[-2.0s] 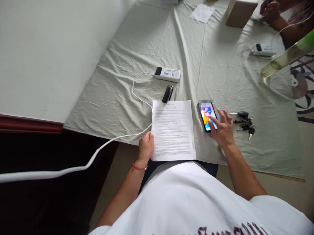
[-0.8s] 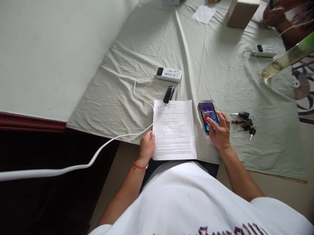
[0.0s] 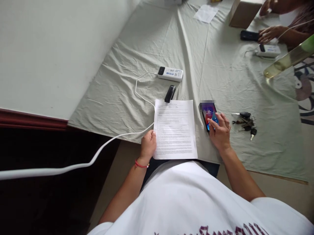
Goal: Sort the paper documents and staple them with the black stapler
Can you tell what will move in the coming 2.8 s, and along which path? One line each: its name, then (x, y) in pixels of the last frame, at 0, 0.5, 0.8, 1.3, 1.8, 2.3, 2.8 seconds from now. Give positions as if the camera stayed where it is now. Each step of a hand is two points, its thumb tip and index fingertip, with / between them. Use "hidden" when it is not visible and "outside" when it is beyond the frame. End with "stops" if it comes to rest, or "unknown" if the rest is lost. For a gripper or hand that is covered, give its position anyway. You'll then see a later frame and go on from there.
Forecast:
stack of printed paper documents: (175, 130) (174, 130) (174, 130) (173, 133) (177, 140) (190, 136) (172, 130)
left hand: (154, 132)/(157, 135) (154, 132)/(157, 136) (154, 132)/(157, 136) (156, 135)/(156, 139) (160, 143)/(159, 146) (169, 146)/(174, 147) (160, 142)/(162, 146)
right hand: (210, 124)/(207, 121) (211, 123)/(208, 121) (205, 128)/(200, 125) (195, 133)/(192, 129) (191, 134)/(188, 131) (208, 135)/(202, 132) (188, 121)/(188, 124)

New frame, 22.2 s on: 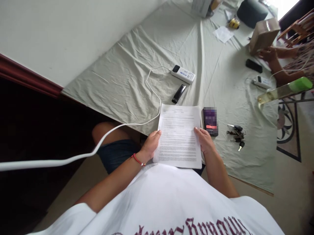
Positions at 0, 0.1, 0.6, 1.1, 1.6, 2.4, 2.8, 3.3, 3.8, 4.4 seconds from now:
stack of printed paper documents: (179, 136) (179, 136) (180, 134) (181, 130) (180, 129) (178, 135) (180, 134) (181, 132) (182, 129) (179, 129)
right hand: (193, 127)/(191, 130) (193, 127)/(192, 130) (198, 126)/(195, 126) (201, 123)/(199, 118) (197, 122)/(193, 120) (199, 124)/(194, 125) (202, 124)/(197, 125) (202, 122)/(197, 122) (203, 121)/(199, 120) (180, 85)/(183, 81)

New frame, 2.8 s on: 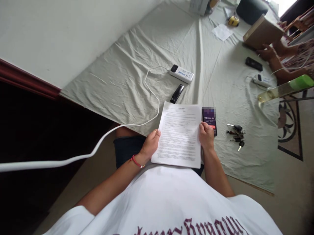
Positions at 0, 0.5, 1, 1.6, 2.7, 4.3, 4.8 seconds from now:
stack of printed paper documents: (179, 134) (179, 132) (181, 129) (177, 129) (179, 133) (188, 136) (169, 123)
left hand: (163, 130)/(161, 137) (163, 126)/(161, 134) (166, 128)/(163, 133) (164, 128)/(164, 134) (170, 137)/(171, 144) (149, 145)/(151, 144) (141, 136)/(143, 135)
right hand: (201, 124)/(196, 125) (201, 122)/(196, 122) (202, 121)/(198, 120) (179, 85)/(182, 80) (169, 95)/(166, 88) (206, 144)/(204, 143) (188, 125)/(187, 128)

